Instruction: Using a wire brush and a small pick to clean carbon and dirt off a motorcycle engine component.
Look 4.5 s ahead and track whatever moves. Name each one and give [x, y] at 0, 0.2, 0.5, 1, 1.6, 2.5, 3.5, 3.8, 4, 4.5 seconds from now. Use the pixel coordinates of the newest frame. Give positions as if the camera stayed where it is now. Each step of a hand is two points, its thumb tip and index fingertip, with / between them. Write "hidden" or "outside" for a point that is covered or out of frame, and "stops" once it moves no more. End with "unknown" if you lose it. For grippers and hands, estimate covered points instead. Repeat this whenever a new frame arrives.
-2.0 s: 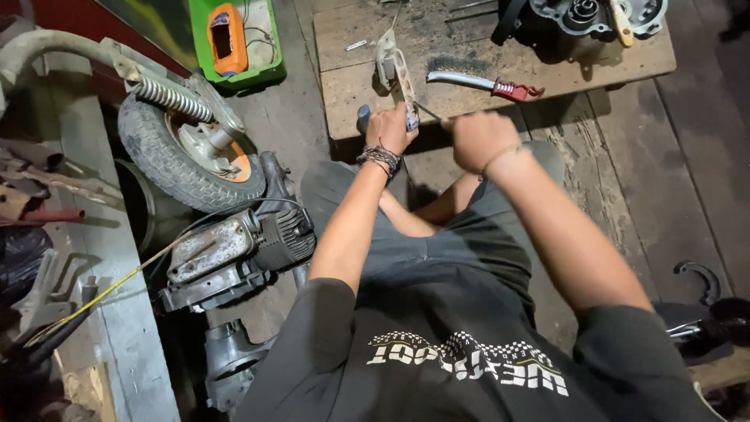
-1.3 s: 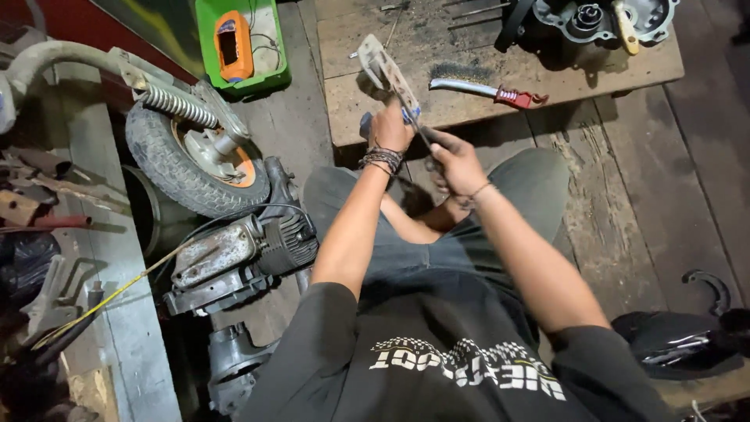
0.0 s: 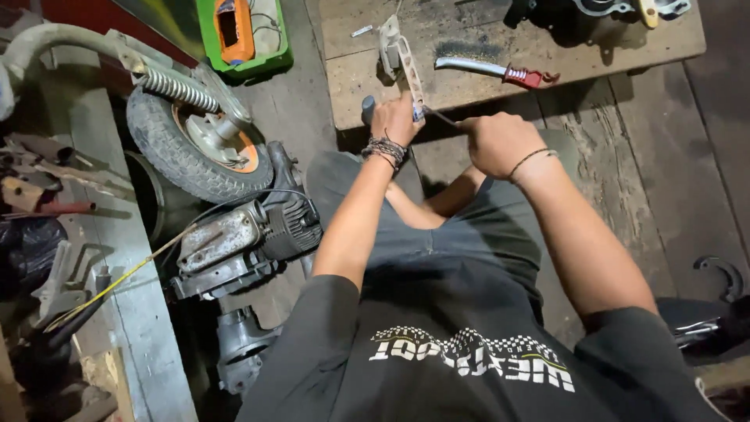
metal brake pedal assembly with blue trim: [407, 68] [405, 71] [399, 69] [406, 70] [409, 71] [414, 70] [413, 72] [419, 72] [421, 76] [411, 70]
long screwdriver with amber handle: [457, 125] [448, 133] [437, 135] [451, 130] [446, 139] [448, 141] [444, 140] [460, 133] [458, 125] [446, 133]
right hand: [474, 142]/[473, 140] [464, 149]/[454, 139] [448, 169]/[440, 137] [467, 162]/[458, 137] [456, 173]/[447, 142] [451, 168]/[449, 143] [447, 186]/[446, 144] [474, 164]/[459, 147] [479, 138]/[465, 139] [451, 166]/[444, 132]

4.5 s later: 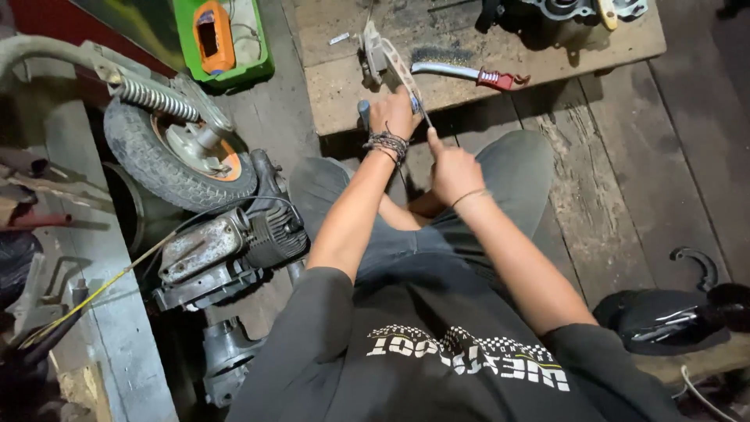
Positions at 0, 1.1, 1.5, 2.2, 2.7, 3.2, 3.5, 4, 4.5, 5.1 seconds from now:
long screwdriver with amber handle: [431, 129] [437, 134] [428, 127] [429, 119] [428, 114] [430, 120] [426, 114] [424, 121] [429, 112] [420, 94]
left hand: [414, 114]/[400, 97] [403, 112]/[399, 106] [412, 112]/[401, 98] [412, 111]/[394, 95] [410, 119]/[392, 103] [409, 124]/[393, 110] [408, 121]/[394, 104] [404, 122]/[387, 105] stops
right hand: [438, 162]/[430, 128] [450, 150]/[433, 136] [435, 161]/[429, 127] [438, 158]/[431, 122] [443, 154]/[430, 124] [449, 142]/[433, 123] [441, 141]/[432, 119] [437, 155]/[428, 121] [439, 131]/[426, 108] [435, 128]/[423, 100]

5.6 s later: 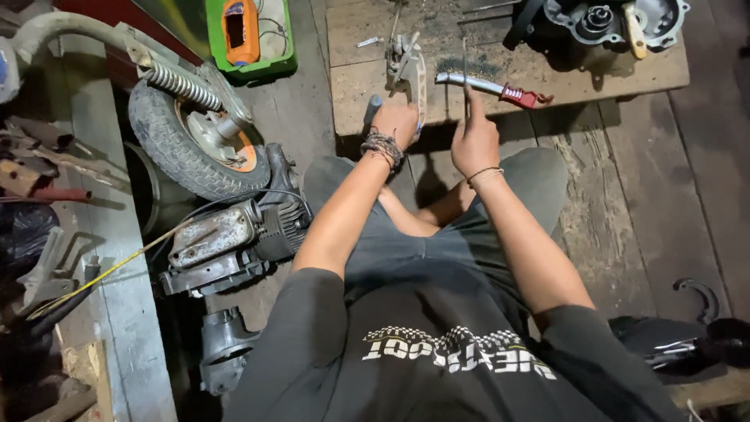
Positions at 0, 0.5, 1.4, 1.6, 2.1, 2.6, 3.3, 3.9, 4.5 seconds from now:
metal brake pedal assembly with blue trim: [416, 79] [411, 85] [417, 65] [416, 67] [404, 86] [411, 80] [418, 88] [420, 94] [419, 97]
long screwdriver with amber handle: [466, 83] [449, 66] [467, 53] [467, 50] [483, 94] [406, 114] [426, 124] [417, 130] [428, 132]
left hand: [410, 128]/[408, 121] [410, 135]/[404, 127] [352, 78]/[370, 84] [362, 88]/[367, 87] [370, 85]/[355, 85] [384, 100]/[355, 72] [394, 115]/[372, 84] [397, 124]/[376, 89] [398, 133]/[377, 94]
right hand: [465, 128]/[466, 95] [430, 72]/[440, 74] [455, 65]/[453, 72] [453, 67]/[455, 69] [463, 108]/[463, 100] [413, 128]/[415, 129] [432, 165]/[428, 128] [428, 166]/[421, 132] [435, 172]/[428, 135]

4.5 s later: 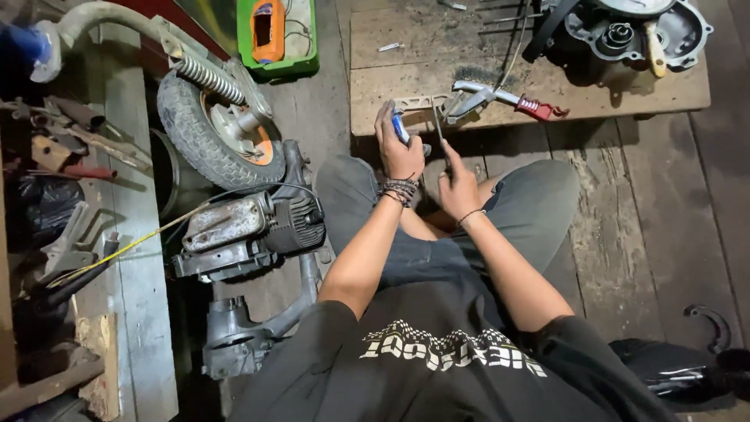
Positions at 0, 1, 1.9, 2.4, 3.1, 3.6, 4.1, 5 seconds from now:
metal brake pedal assembly with blue trim: [435, 103] [434, 98] [415, 94] [412, 93] [407, 86] [403, 79] [410, 93] [406, 83]
long screwdriver with amber handle: [442, 138] [437, 129] [525, 60] [522, 54] [535, 75] stops
wire brush with red handle: [511, 98] [511, 98] [511, 98] [498, 84] [514, 95] [486, 109] [420, 104] [427, 79]
left hand: [411, 138]/[393, 98] [413, 133]/[396, 94] [391, 108]/[371, 94] [391, 101]/[364, 111] [388, 101]/[355, 97] [394, 117]/[367, 95] [392, 122]/[388, 108] [399, 114]/[387, 100]
right hand: [446, 178]/[442, 141] [444, 173]/[440, 140] [531, 84]/[532, 73] [510, 94]/[523, 86] [506, 115]/[521, 116] [477, 134]/[477, 133] [422, 125]/[424, 132] [423, 106]/[427, 116]

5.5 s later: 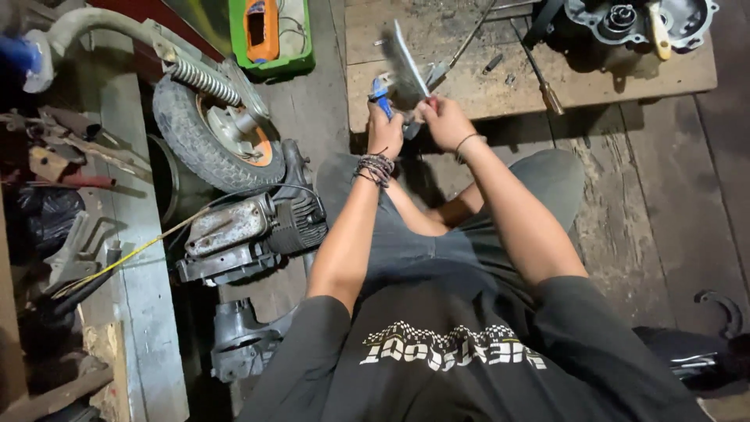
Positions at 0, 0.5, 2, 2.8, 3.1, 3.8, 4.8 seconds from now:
wire brush with red handle: [421, 86] [412, 88] [438, 60] [414, 51] [419, 60] [429, 65] [409, 67]
left hand: [399, 117]/[385, 95] [396, 116]/[386, 101] [396, 109]/[384, 99] [400, 100]/[385, 89] [400, 103]/[382, 89] [400, 98]/[375, 86] [395, 103]/[369, 89]
right hand: [419, 102]/[427, 114] [415, 110]/[427, 123] [454, 85]/[447, 58] [429, 92]/[424, 52] [433, 95]/[426, 56] [427, 100]/[428, 65] [417, 110]/[413, 69]

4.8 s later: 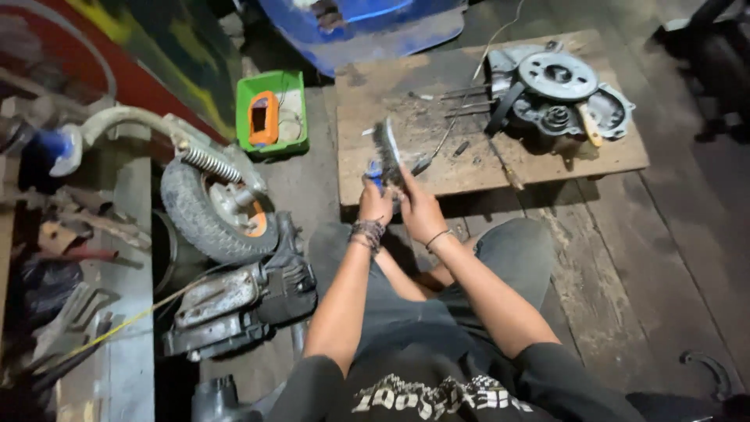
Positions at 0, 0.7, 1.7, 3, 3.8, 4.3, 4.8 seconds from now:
metal brake pedal assembly with blue trim: [386, 175] [388, 173] [394, 174] [393, 171] [400, 166] [393, 158] [391, 157]
wire brush with red handle: [398, 163] [410, 162] [406, 159] [408, 161] [458, 154] [432, 153] [416, 153]
left hand: [388, 191]/[366, 180] [393, 191]/[372, 183] [396, 194]/[378, 182] [396, 192]/[382, 180] [394, 191]/[382, 176] [386, 179]/[374, 172] [383, 175]/[372, 168]
right hand: [406, 196]/[402, 165] [413, 198]/[412, 169] [413, 192]/[410, 161] [417, 192]/[413, 162] [471, 172]/[474, 154] [456, 148]/[445, 144] [438, 137]/[429, 138]

